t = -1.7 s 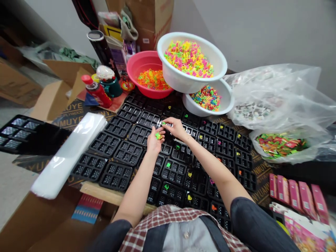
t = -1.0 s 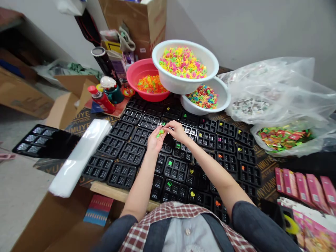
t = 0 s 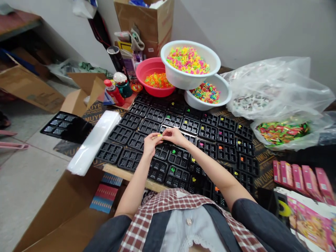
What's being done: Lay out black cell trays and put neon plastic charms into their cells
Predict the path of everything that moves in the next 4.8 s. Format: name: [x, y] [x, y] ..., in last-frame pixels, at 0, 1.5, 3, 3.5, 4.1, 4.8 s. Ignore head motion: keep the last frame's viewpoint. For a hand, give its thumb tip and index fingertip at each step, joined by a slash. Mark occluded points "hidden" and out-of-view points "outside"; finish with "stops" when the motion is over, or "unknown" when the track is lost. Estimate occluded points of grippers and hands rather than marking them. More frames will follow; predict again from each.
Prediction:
yellow ring charm: hidden [148, 149] [151, 162] stops
left hand: [163, 136]/[159, 134] [152, 151]/[150, 150] [130, 144]/[129, 142] [139, 126]/[137, 125] [159, 122]/[159, 120] [164, 125]/[164, 124]
right hand: [161, 138]/[162, 138] [185, 143]/[184, 141] [231, 200]/[235, 190] [238, 168]/[240, 160] [191, 72]/[195, 65] [202, 54]/[202, 57]

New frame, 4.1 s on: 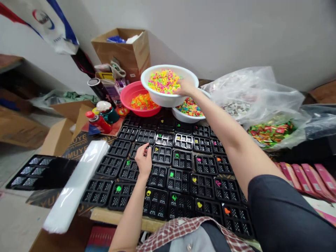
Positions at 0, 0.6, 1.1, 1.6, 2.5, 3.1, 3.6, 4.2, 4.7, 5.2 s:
handful of pink, yellow and green charms: hidden [184, 78] [182, 82] [153, 160] [138, 173] [127, 155] [135, 155] [138, 155] [133, 154] [136, 155]
left hand: [150, 147]/[150, 144] [156, 149]/[156, 147] [152, 143]/[156, 142] [151, 146]/[157, 143] [136, 163]/[136, 161] [125, 148]/[124, 146] [134, 148]/[136, 144] [138, 148]/[137, 145] [128, 148]/[132, 142] [133, 147]/[137, 141]
right hand: [174, 92]/[176, 85] [180, 76]/[181, 78] [182, 78]/[180, 77] [153, 158]/[149, 161] [136, 162]/[137, 166] [131, 150]/[130, 147] [135, 155]/[136, 153] [139, 147]/[138, 148] [134, 145]/[133, 140] [136, 153]/[135, 151]

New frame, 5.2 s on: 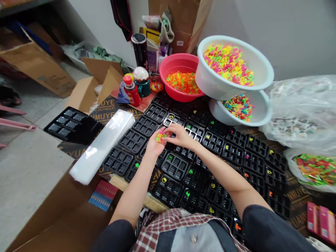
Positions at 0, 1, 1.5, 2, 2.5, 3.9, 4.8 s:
handful of pink, yellow and green charms: [161, 138] [160, 139] [157, 136] [158, 136] [155, 136] [150, 134] [143, 134]
left hand: [161, 129]/[165, 123] [160, 131]/[159, 125] [155, 129]/[159, 123] [157, 128]/[160, 125] [153, 129]/[155, 126] [147, 128]/[149, 122] [139, 127]/[141, 122]
right hand: [163, 137]/[162, 134] [178, 102]/[175, 105] [157, 140]/[153, 133] [159, 135]/[160, 136] [152, 109]/[152, 111] [152, 123]/[151, 127] [141, 125]/[141, 125]

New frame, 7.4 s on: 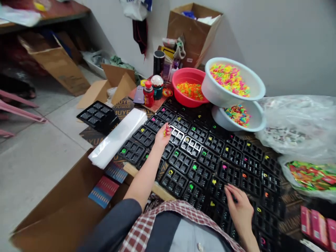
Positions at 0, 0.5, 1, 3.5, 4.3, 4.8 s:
left hand: [166, 125]/[167, 123] [139, 135]/[137, 134] [122, 153]/[124, 153] [242, 118]/[239, 115] [244, 123]/[241, 113] [245, 123]/[242, 114]
right hand: [225, 189]/[223, 187] [251, 244]/[263, 236] [254, 247]/[260, 235] outside outside/[283, 247] outside/[282, 247]

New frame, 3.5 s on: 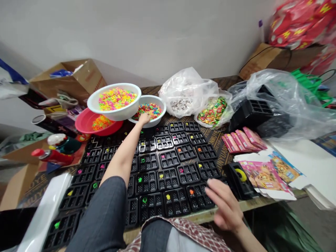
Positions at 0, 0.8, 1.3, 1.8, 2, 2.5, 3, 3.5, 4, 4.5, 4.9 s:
handful of multicolored charms: hidden hidden hidden hidden [145, 108] [168, 136] [180, 187] [188, 194] [193, 196] [191, 198] [190, 198]
left hand: [151, 116]/[150, 114] [159, 116]/[154, 111] [159, 116]/[155, 112] [150, 105]/[150, 105] [147, 103]/[148, 104] [170, 127]/[170, 129] [182, 178]/[182, 176] [190, 185]/[191, 184] [194, 188]/[197, 186] [197, 188]/[195, 188] [194, 186]/[194, 188]
right hand: [215, 211]/[207, 185] [219, 196]/[220, 184] [219, 195]/[220, 184] [220, 195]/[219, 185] [220, 195]/[219, 185] [206, 177]/[209, 169] [188, 184]/[186, 185] [221, 187]/[217, 188] [204, 192]/[203, 186] [196, 191]/[195, 193] [197, 188]/[197, 192]

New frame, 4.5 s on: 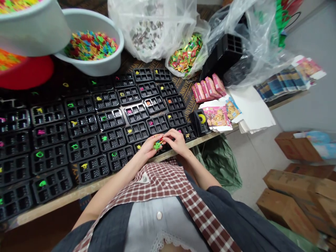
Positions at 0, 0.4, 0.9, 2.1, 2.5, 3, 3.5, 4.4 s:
handful of multicolored charms: [159, 144] [157, 144] [156, 143] [151, 141] [151, 142] [154, 145] [150, 140] [146, 118]
left hand: [164, 135]/[162, 135] [161, 135]/[162, 135] [159, 133]/[161, 134] [153, 132]/[157, 129] [151, 130]/[157, 132] [156, 129]/[161, 137] [153, 125]/[156, 131] [144, 111]/[149, 108]
right hand: [162, 137]/[162, 139] [163, 135]/[163, 138] [178, 118]/[178, 120] [155, 139]/[151, 140] [168, 138]/[168, 140] [156, 139]/[155, 140] [153, 133]/[154, 135] [159, 110]/[160, 105]

